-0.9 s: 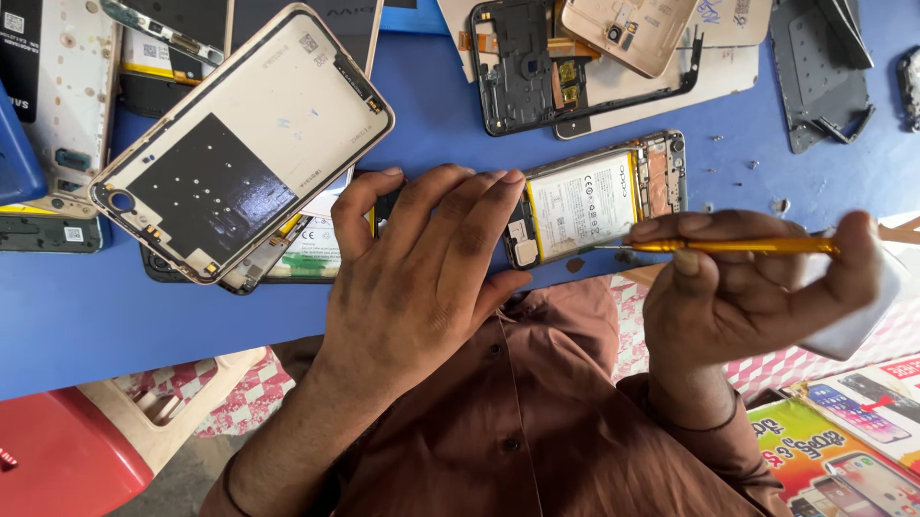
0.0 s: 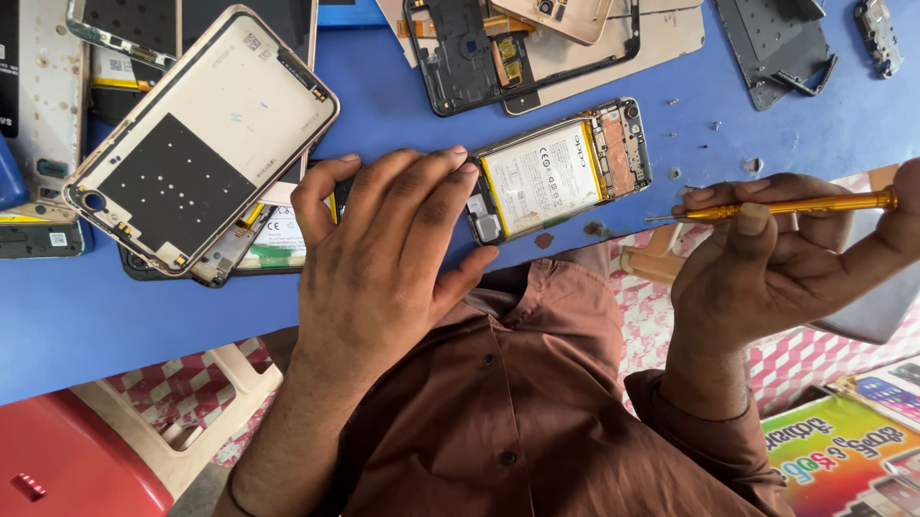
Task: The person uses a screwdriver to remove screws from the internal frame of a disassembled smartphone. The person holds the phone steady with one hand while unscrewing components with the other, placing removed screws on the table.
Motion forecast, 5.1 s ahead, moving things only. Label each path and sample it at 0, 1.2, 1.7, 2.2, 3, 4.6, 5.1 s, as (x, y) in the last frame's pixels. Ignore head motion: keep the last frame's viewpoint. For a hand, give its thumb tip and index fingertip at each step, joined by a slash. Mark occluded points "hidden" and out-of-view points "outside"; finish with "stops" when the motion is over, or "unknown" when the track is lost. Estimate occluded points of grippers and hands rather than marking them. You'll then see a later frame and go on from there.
orange precision screwdriver: (776, 208) (656, 179) (665, 162) (680, 150) (712, 159) outside outside
small black phone speaker module: (482, 210) (442, 295) (454, 303) (415, 311) (433, 233) (483, 202) hidden
left hand: (492, 250)/(458, 174) (432, 331)/(439, 347) (442, 337)/(413, 372) (414, 329)/(367, 330) (445, 202)/(404, 163) (526, 250)/(481, 133) (561, 245)/(528, 142)
right hand: (752, 203)/(899, 194) (637, 183)/(746, 106) (648, 155)/(638, 169) (657, 156)/(730, 90) (726, 161)/(810, 98) outside unknown

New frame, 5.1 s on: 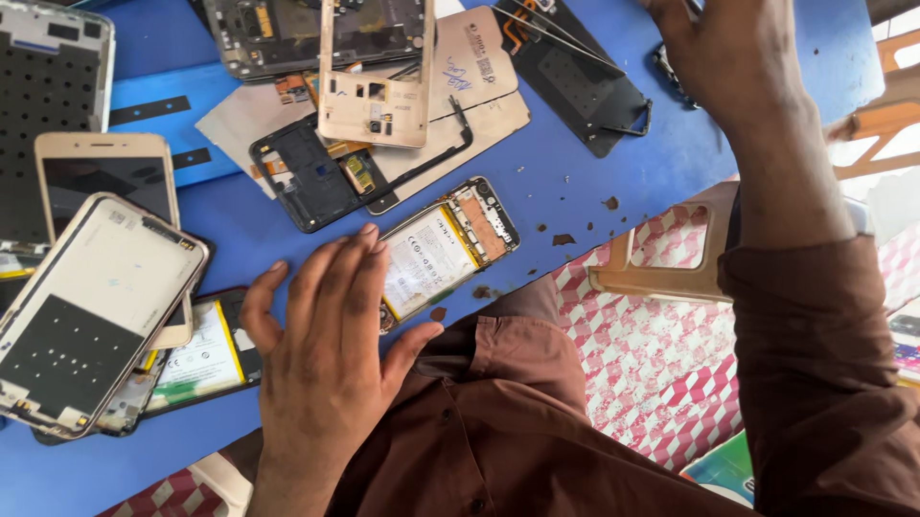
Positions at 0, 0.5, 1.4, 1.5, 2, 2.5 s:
orange precision screwdriver: (740, 64) (743, 84) (730, 132) (735, 129) (712, 122) (724, 113)
grey and black handled pliers: hidden hidden (774, 60) (783, 66) (751, 56) (774, 54)
left hand: (440, 322)/(375, 251) (423, 307)/(376, 246) (432, 306)/(386, 249) stops

